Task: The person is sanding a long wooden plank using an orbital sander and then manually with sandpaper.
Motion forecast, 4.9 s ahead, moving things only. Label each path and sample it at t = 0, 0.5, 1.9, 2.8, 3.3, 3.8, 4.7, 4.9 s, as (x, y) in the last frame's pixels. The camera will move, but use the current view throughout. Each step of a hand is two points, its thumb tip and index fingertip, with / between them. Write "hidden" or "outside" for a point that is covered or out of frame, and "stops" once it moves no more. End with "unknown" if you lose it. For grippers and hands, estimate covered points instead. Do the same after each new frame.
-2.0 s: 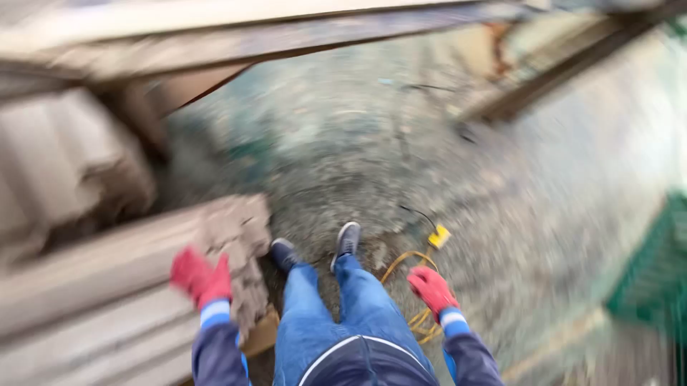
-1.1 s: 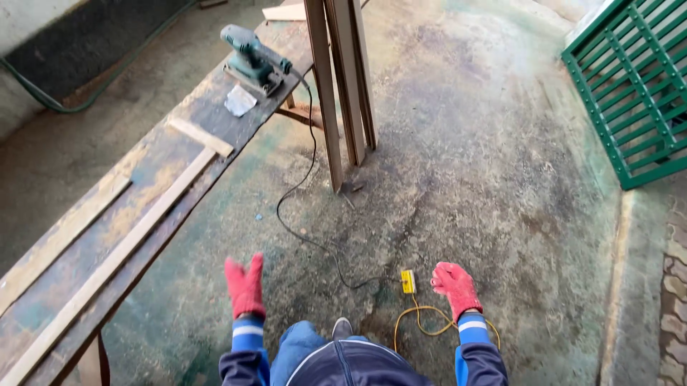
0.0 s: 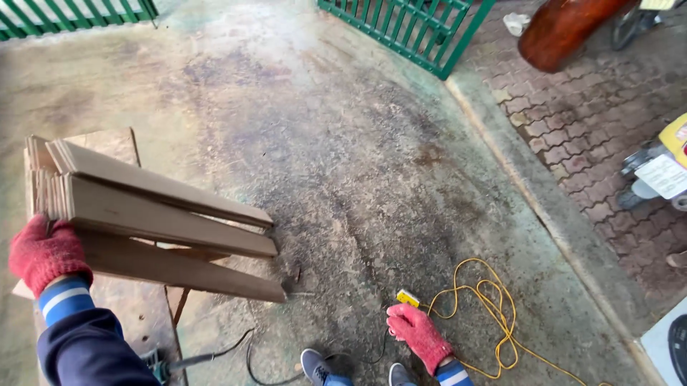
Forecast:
small bundle of long pale wooden planks: (166, 265) (207, 291) outside outside outside outside outside outside
left hand: (54, 227)/(37, 220) (180, 307)/(161, 291) outside outside outside outside outside outside
right hand: (391, 322)/(387, 318) (379, 329)/(370, 291) outside outside unknown

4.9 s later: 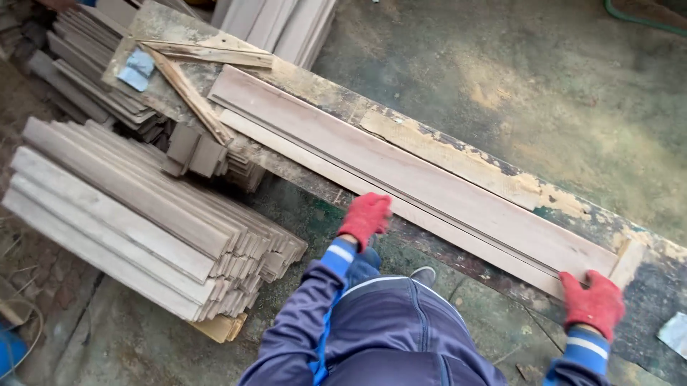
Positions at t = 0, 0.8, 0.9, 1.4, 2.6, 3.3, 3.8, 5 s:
small bundle of long pale wooden planks: (408, 180) (406, 178) (407, 183) (384, 172) (323, 137) stops
teal orbital sander: outside outside outside outside (585, 288) (399, 171) (382, 152) (230, 75)
left hand: (382, 199)/(380, 214) (386, 176)/(376, 152) (387, 173)/(379, 142) (413, 193)/(395, 173) (495, 336)/(487, 333) (436, 201)/(444, 202) (424, 165)/(428, 166) (247, 64)/(262, 76)
right hand: (556, 266)/(574, 261) (542, 250)/(574, 251) (533, 242)/(566, 240) outside (571, 334)/(567, 327) (428, 210)/(435, 202) (403, 180)/(407, 172) (234, 80)/(245, 80)

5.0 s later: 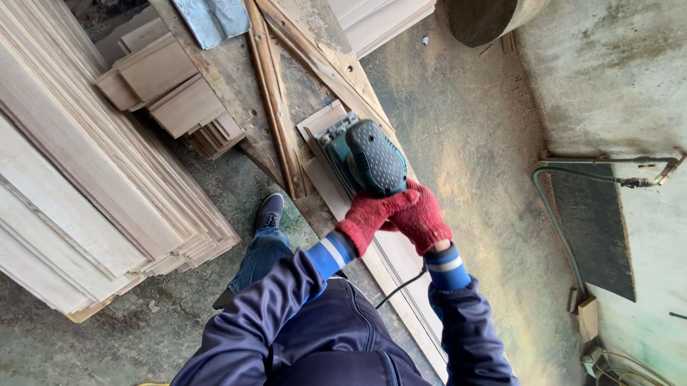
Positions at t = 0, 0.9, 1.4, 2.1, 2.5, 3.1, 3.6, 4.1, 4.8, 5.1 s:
teal orbital sander: (365, 158) (373, 165) (422, 261) (463, 332) (446, 300) (389, 195) (337, 109) (371, 160) (456, 319) (471, 346)
left hand: (414, 195)/(399, 187) (416, 205)/(403, 198) (464, 305)/(450, 293) (501, 385)/(490, 385) (484, 345)/(469, 337) (430, 225)/(409, 221) (382, 141)/(368, 144) (411, 196)/(393, 189) (497, 358)/(479, 344) outside/(494, 385)
right hand: (387, 196)/(387, 188) (395, 206)/(391, 203) (439, 305)/(439, 290) (469, 377)/(470, 364) (462, 338)/(460, 335) (414, 233)/(408, 224) (369, 148)/(363, 144) (389, 205)/(391, 198) (469, 354)/(464, 343) (478, 382)/(478, 374)

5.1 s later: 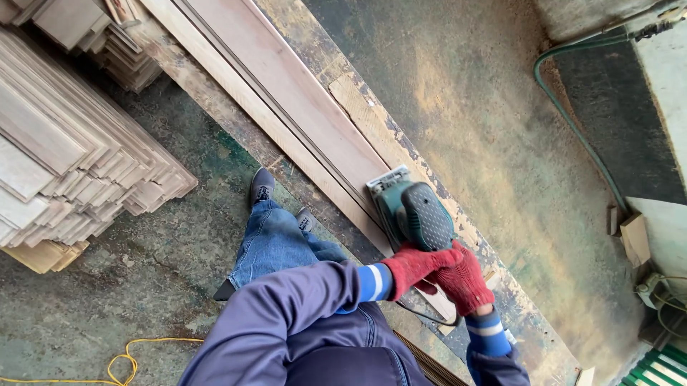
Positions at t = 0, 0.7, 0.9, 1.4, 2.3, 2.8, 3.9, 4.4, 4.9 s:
teal orbital sander: (414, 213) (383, 173) (347, 136) (328, 102) (460, 263) (436, 237) (394, 186) (468, 267) (485, 286)
left hand: (458, 255)/(447, 255) (434, 210)/(421, 210) (400, 166)/(383, 171) (389, 137)/(363, 134) (499, 312)/(482, 305) (482, 286)/(465, 279) (443, 217)/(416, 211) (512, 309)/(492, 303) (528, 331)/(507, 327)
right hand: (429, 256)/(433, 251) (405, 215)/(406, 209) (370, 187)/(380, 176) (345, 161)/(358, 150) (463, 308)/(470, 308) (449, 290)/(452, 279) (408, 228)/(417, 230) (482, 304)/(485, 315) (493, 331)/(497, 328)

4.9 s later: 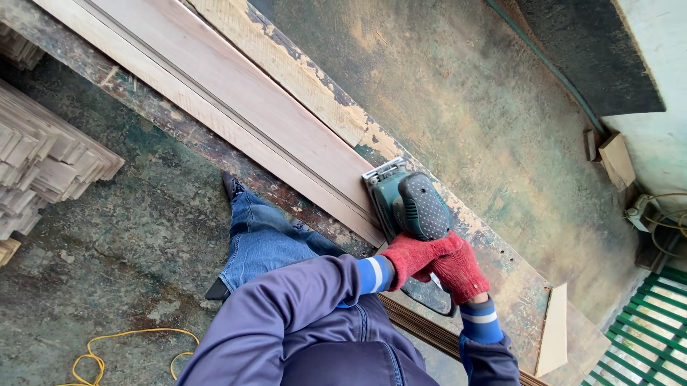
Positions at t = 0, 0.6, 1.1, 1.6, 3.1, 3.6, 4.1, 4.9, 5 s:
teal orbital sander: (411, 205) (324, 128) (371, 182) (425, 214) (220, 80) (130, 8) (216, 68) (413, 201) (420, 206)
left hand: (456, 243)/(441, 246) (386, 152)/(367, 154) (426, 211)/(408, 216) (469, 258)/(454, 262) (282, 100)/(282, 114) (202, 30)/(210, 52) (276, 89)/(278, 107) (450, 244)/(435, 249) (458, 253)/(441, 258)
right hand: (425, 253)/(431, 251) (361, 164)/(365, 169) (399, 217)/(398, 222) (438, 259)/(444, 257) (241, 120)/(264, 120) (143, 52)/(182, 57) (222, 109)/(259, 114) (419, 246)/(423, 260) (427, 257)/(429, 267)

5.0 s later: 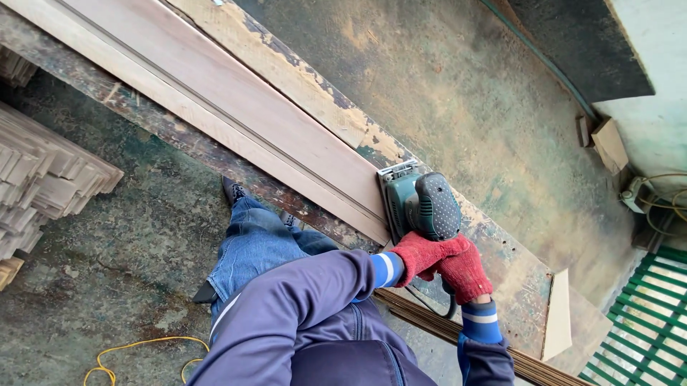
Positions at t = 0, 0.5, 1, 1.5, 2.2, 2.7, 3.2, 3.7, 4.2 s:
teal orbital sander: (423, 205) (404, 202) (331, 147) (215, 77) outside outside outside outside outside
left hand: (463, 248)/(447, 254) (455, 239)/(439, 240) (387, 174)/(376, 184) (266, 99)/(273, 121) outside outside outside outside (187, 32)/(197, 47)
right hand: (433, 254)/(436, 263) (423, 244)/(429, 237) (364, 186)/(367, 184) (246, 122)/(256, 124) outside outside outside outside (146, 30)/(166, 42)

